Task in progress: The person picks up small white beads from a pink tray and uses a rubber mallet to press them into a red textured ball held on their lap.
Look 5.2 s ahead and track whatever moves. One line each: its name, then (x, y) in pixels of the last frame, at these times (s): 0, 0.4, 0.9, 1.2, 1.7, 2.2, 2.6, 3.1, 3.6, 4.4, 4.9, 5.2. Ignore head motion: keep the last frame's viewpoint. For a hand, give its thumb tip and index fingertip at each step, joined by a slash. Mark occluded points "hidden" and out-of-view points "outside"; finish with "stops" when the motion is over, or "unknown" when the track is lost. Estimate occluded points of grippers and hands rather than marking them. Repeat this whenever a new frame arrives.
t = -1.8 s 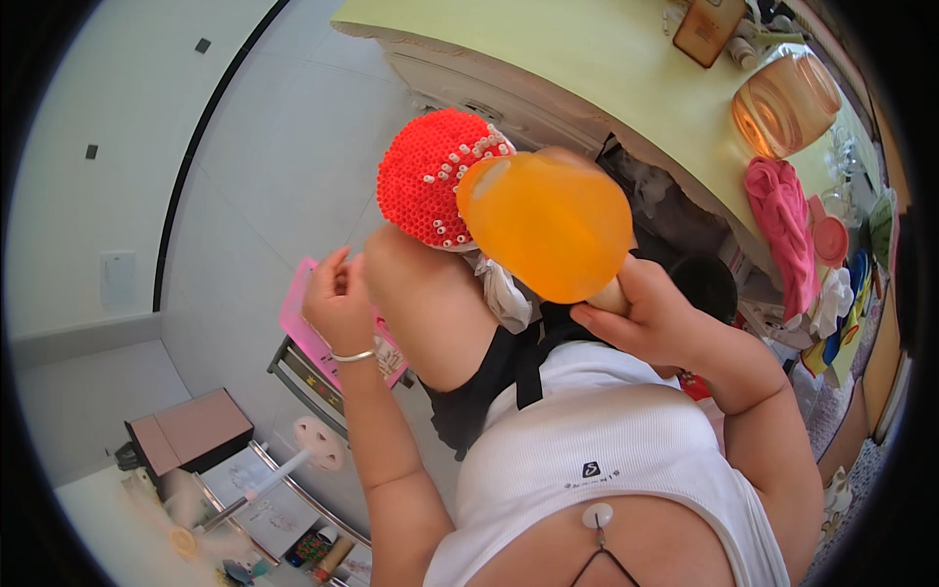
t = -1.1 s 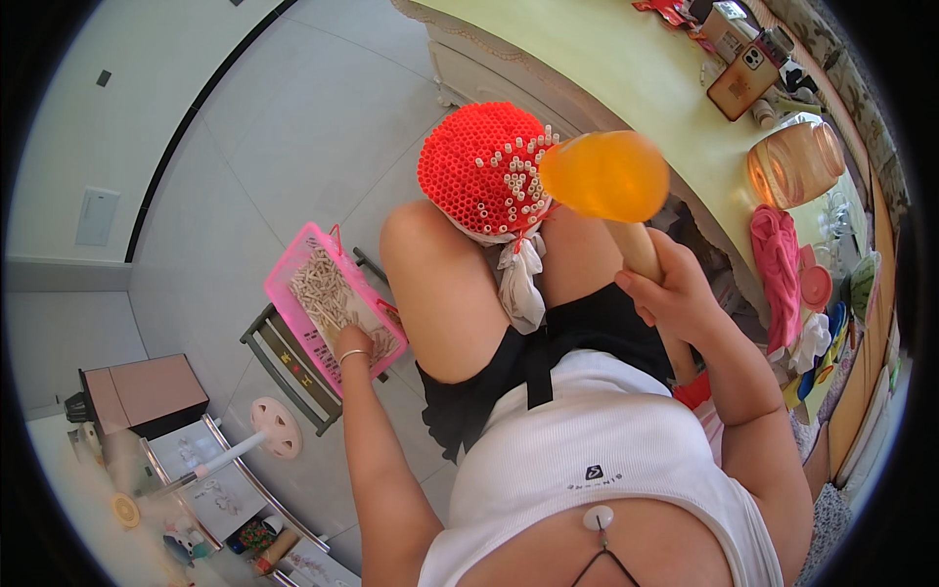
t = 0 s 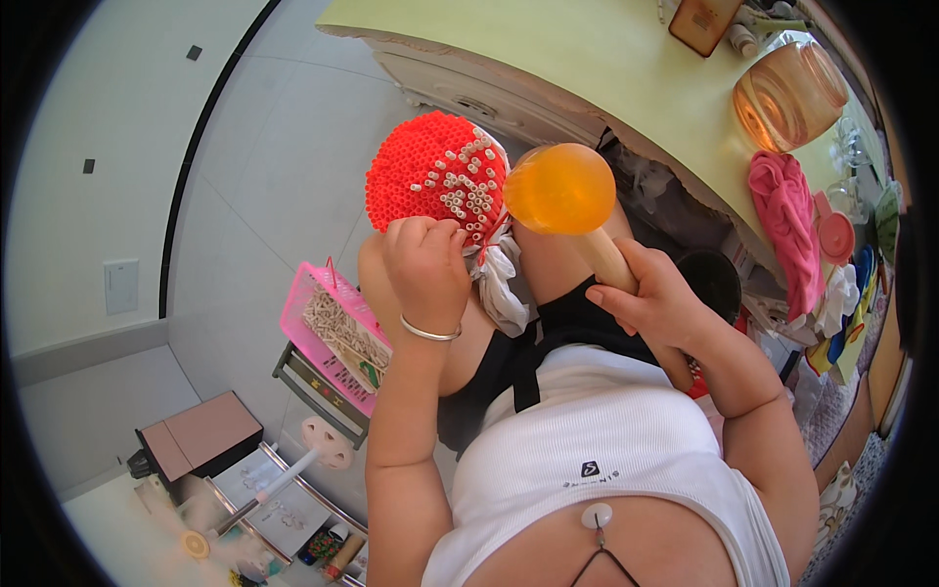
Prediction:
orange rubber mallet with wooden handle: (572, 210) (537, 223) (507, 181) (517, 214) (546, 198) (552, 203) (556, 209) (521, 221) (570, 178) (607, 184) (584, 187) (582, 190)
small white tube bead: (433, 250) (469, 229) hidden hidden hidden hidden hidden hidden hidden hidden hidden hidden
small white tube bead: hidden hidden hidden hidden hidden (357, 294) (475, 240) (470, 238) (361, 271) hidden hidden hidden
small white tube bead: hidden hidden hidden hidden hidden hidden hidden hidden hidden (345, 289) (340, 298) (383, 205)
left hand: (461, 233)/(456, 228) (466, 236)/(460, 219) (359, 342)/(354, 343) (398, 350)/(393, 349) (394, 346)/(391, 345) (361, 303)/(355, 302) (469, 252)/(461, 249) (468, 252)/(462, 250) (355, 287)/(352, 286) (343, 298)/(341, 294) (339, 303)/(337, 301) (377, 209)/(373, 205)
right hand: (590, 295)/(603, 284) (565, 311)/(575, 293) (550, 278)/(556, 258) (549, 309)/(558, 285) (567, 297)/(582, 284) (575, 295)/(584, 280) (577, 299)/(586, 282) (557, 289)/(568, 263) (584, 274)/(595, 260) (614, 266)/(626, 253) (600, 258)/(608, 249) (598, 256)/(608, 251)

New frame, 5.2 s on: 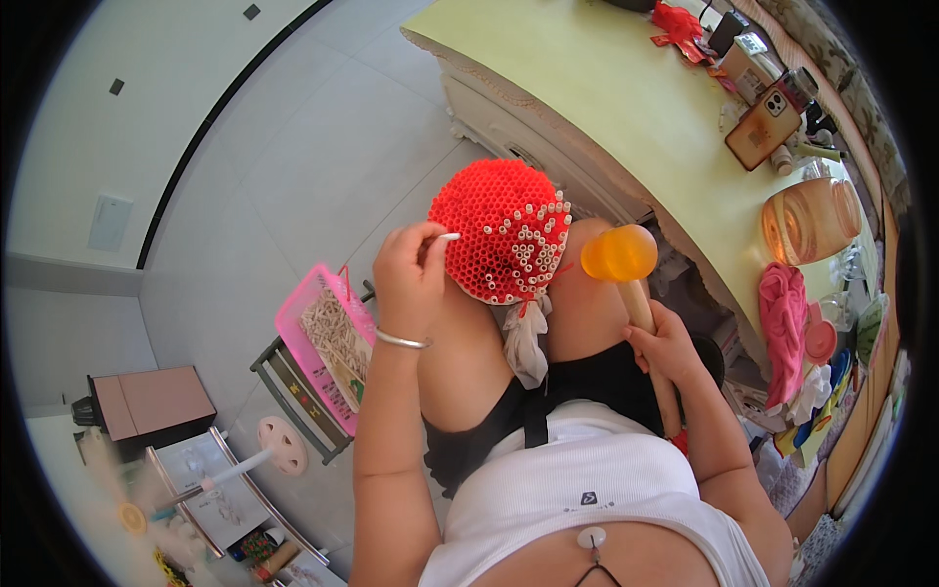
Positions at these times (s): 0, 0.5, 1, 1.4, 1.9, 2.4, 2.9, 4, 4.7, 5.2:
orange rubber mallet with wooden handle: (624, 269) (626, 273) (592, 209) (530, 148) (591, 146) (615, 183) (535, 205) (616, 203) (608, 207) (600, 230)
small white tube bead: (449, 236) (500, 218) hidden hidden hidden hidden hidden hidden hidden hidden
handful of white tube beads: hidden hidden hidden hidden hidden hidden hidden hidden (480, 255) (462, 271)
left hand: (441, 238)/(438, 233) (494, 212)/(493, 210) (473, 204)/(467, 192) (347, 332)/(338, 332) (365, 341)/(352, 335) (370, 341)/(365, 340) (344, 335)/(347, 338) (341, 369)/(335, 355) (501, 244)/(501, 233) (514, 244)/(516, 236)
right hand: (625, 330)/(633, 327) (624, 333)/(630, 327) (605, 302)/(606, 280) (557, 246)/(578, 242) (592, 239)/(606, 239) (613, 268)/(624, 270) (569, 274)/(584, 277) (616, 285)/(621, 283) (611, 290)/(621, 290) (612, 308)/(621, 302)

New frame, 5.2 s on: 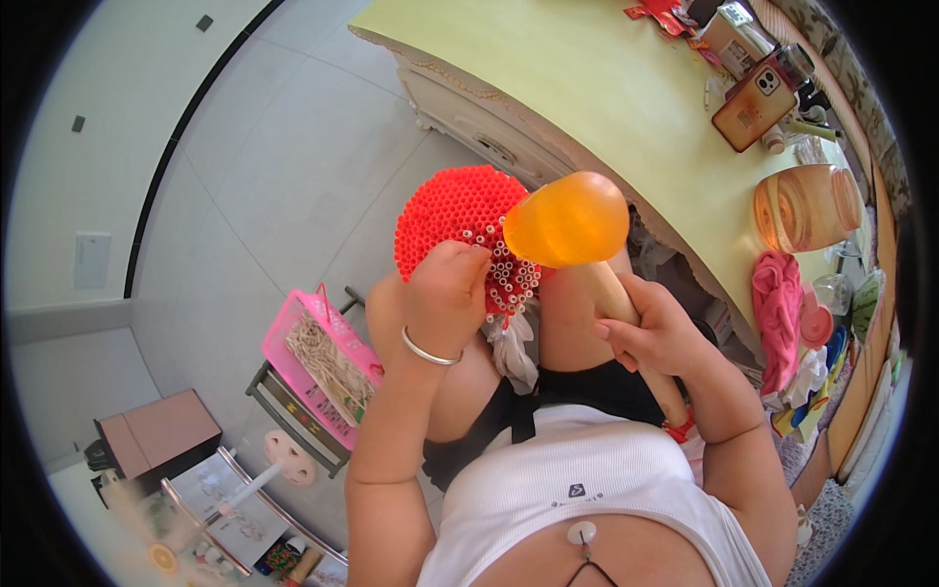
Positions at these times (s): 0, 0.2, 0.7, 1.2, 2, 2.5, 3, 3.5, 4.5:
orange rubber mallet with wooden handle: (577, 241) (565, 254) (537, 232) (588, 203) (599, 226) (555, 239) (536, 213) (554, 241) (522, 247)
handful of white tube beads: (432, 296) (426, 303) (410, 321) (433, 309) hidden hidden (421, 311) (458, 272) hidden
left hand: (484, 261)/(486, 252) (485, 258)/(491, 243) (397, 276)/(424, 287) (437, 270)/(457, 266) (471, 262)/(472, 257) (441, 255)/(444, 256) (420, 280)/(430, 282) (470, 266)/(470, 265) (474, 260)/(473, 256)
right hand: (594, 327)/(604, 317) (584, 338)/(584, 318) (572, 315)/(574, 287) (581, 315)/(587, 294) (603, 320)/(605, 306) (575, 339)/(576, 316) (555, 323)/(553, 281) (573, 334)/(582, 321) (548, 328)/(561, 301)

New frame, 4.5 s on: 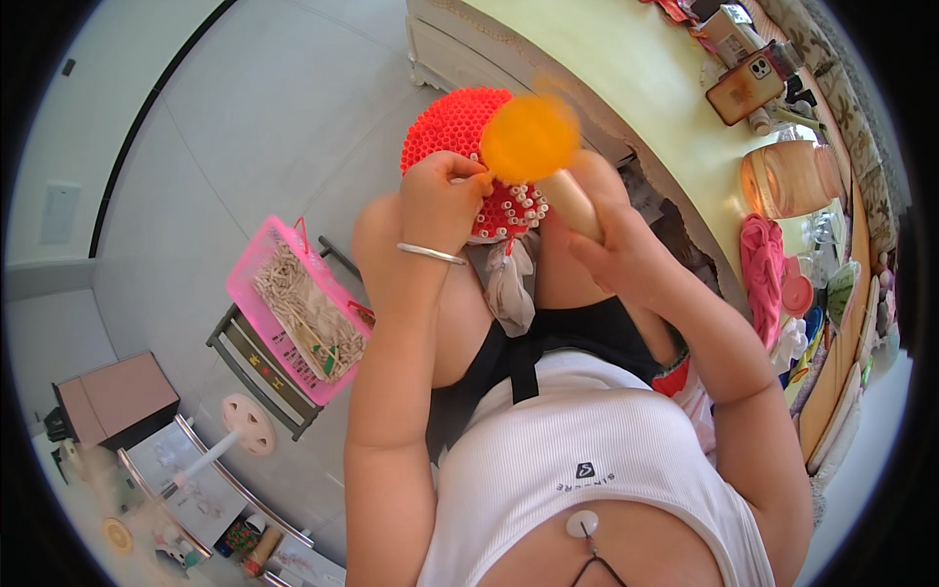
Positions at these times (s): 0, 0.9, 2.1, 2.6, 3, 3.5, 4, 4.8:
orange rubber mallet with wooden handle: (541, 158) (593, 165) (481, 185) (590, 153) (593, 160) (591, 161) (507, 198) (584, 167)
handful of white tube beads: hidden hidden (404, 237) (444, 201) (459, 196) (422, 218) (386, 240) (441, 199)
left hand: (483, 179)/(482, 176) (473, 179)/(470, 176) (403, 179)/(425, 190) (462, 180)/(463, 174) (475, 191)/(468, 183) (489, 186)/(488, 186) (387, 199)/(409, 197) (471, 189)/(465, 188)
right hand: (566, 239)/(575, 219) (604, 253)/(611, 249) (534, 261)/(553, 240) (602, 236)/(605, 233) (602, 236)/(605, 236) (600, 238)/(598, 234) (558, 273)/(578, 255) (597, 254)/(594, 252)

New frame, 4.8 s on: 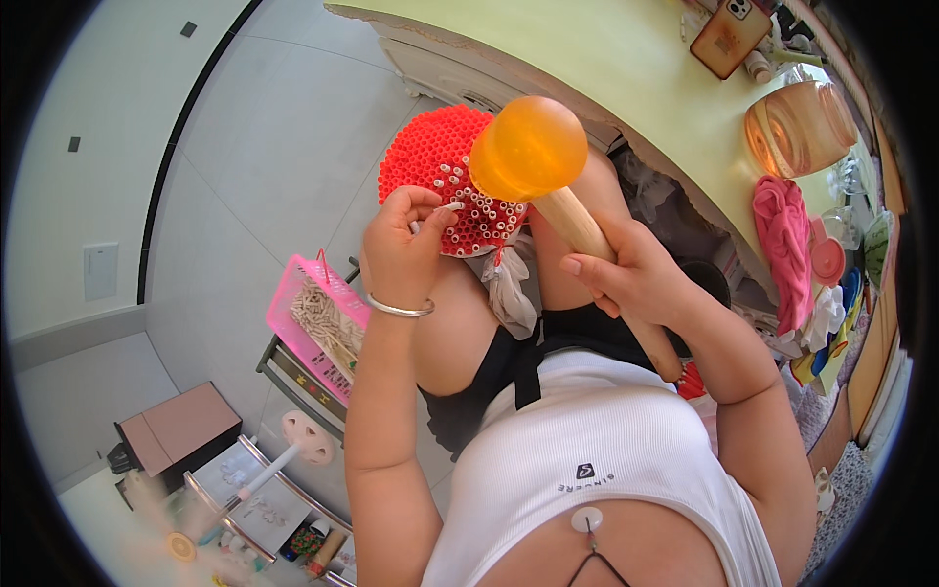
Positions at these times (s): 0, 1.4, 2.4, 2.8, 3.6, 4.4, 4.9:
orange rubber mallet with wooden handle: (540, 172) (538, 176) (478, 160) (518, 163) (454, 194) (513, 160) (513, 178)
handful of white tube beads: (418, 225) hidden (409, 220) (413, 219) (395, 245) hidden hidden
left hand: (444, 210)/(440, 209) (430, 209)/(427, 207) (418, 218)/(417, 202) (437, 207)/(432, 198) (388, 217)/(403, 209) (432, 209)/(430, 209) (430, 209)/(430, 207)
right hand: (562, 263)/(569, 256) (561, 263)/(564, 248) (502, 259)/(519, 237) (542, 241)/(551, 239) (499, 258)/(509, 221) (541, 249)/(539, 219) (532, 256)/(542, 241)

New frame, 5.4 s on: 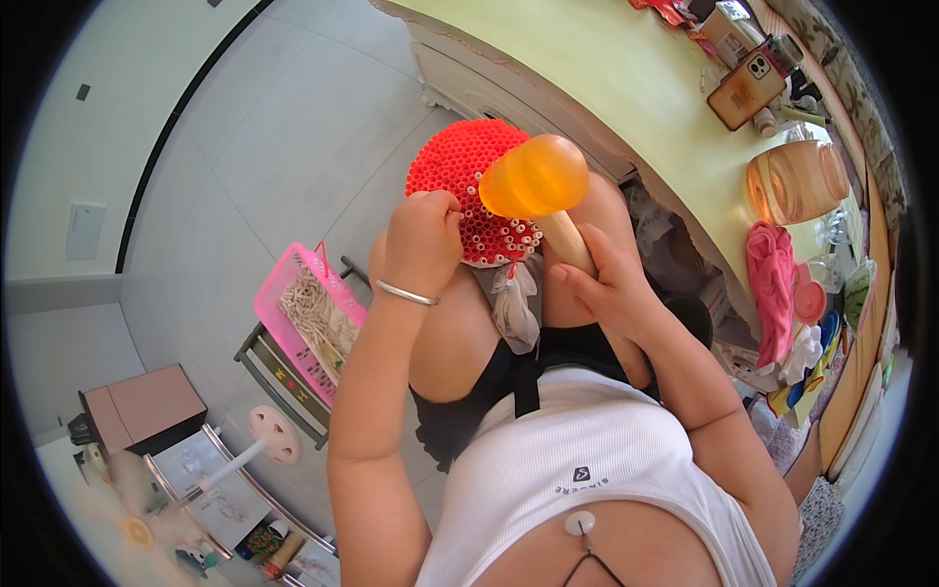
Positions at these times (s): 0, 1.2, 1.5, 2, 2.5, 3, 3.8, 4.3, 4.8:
orange rubber mallet with wooden handle: (544, 197) (540, 168) (558, 180) (527, 195) (491, 173) (542, 176) (527, 180) (464, 168) (560, 170)
left hand: (451, 215)/(452, 211) (417, 236)/(424, 230) (443, 216)/(438, 214) (445, 213)/(444, 209) (345, 245)/(360, 231) (418, 210)/(424, 200) (440, 198)/(438, 186) (382, 213)/(381, 203) (439, 185)/(438, 169)
right hand: (553, 270)/(561, 252) (555, 253)/(555, 219) (571, 261)/(569, 238) (544, 278)/(553, 251) (520, 258)/(525, 225) (558, 260)/(556, 238) (538, 261)/(548, 241) (499, 247)/(521, 223) (569, 253)/(568, 224)

